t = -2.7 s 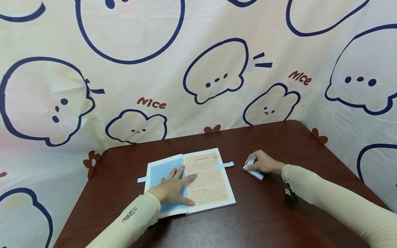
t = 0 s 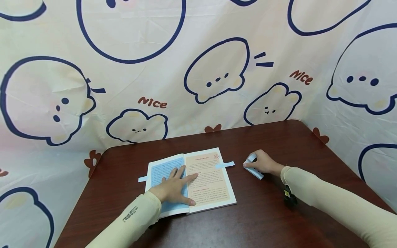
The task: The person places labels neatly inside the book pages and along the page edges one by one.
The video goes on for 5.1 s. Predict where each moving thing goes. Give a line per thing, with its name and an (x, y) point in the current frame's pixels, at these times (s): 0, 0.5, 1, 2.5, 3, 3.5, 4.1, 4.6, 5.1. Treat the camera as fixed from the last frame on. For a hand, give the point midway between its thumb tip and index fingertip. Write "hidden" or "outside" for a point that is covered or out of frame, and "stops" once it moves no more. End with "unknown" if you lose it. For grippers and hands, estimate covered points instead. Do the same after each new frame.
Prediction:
single blue sticky label strip: (251, 158) (251, 158) (252, 157) (256, 151) (252, 153) (251, 156) (253, 159) (251, 155) (251, 154)
right hand: (241, 165) (242, 165) (243, 164) (244, 156) (245, 150) (246, 152) stops

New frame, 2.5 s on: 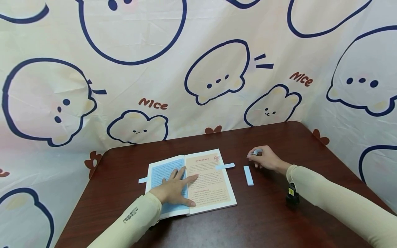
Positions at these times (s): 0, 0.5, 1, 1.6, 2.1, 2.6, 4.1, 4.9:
single blue sticky label strip: (256, 152) (253, 155) (251, 157) (253, 160) (251, 156) (251, 155) (241, 171) (235, 175)
right hand: (244, 157) (245, 151) (246, 153) (244, 156) (246, 157) (245, 154) (236, 174) (231, 178)

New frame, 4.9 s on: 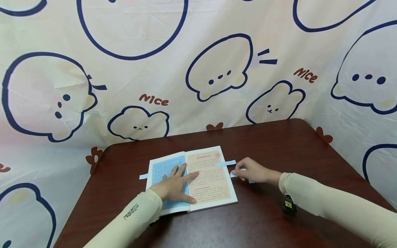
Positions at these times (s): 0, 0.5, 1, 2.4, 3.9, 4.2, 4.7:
single blue sticky label strip: (236, 173) (233, 175) (229, 179) (227, 179) (225, 178) stops
right hand: (232, 176) (229, 178) (223, 181) (219, 185) stops

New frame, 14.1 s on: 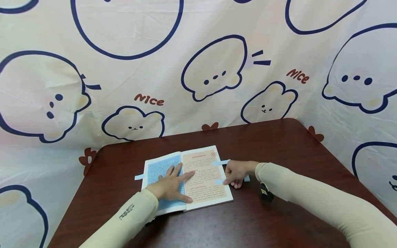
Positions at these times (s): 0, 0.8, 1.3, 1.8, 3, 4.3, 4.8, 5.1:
right hand: (224, 183) (225, 184) (224, 183) (228, 181) (227, 193) stops

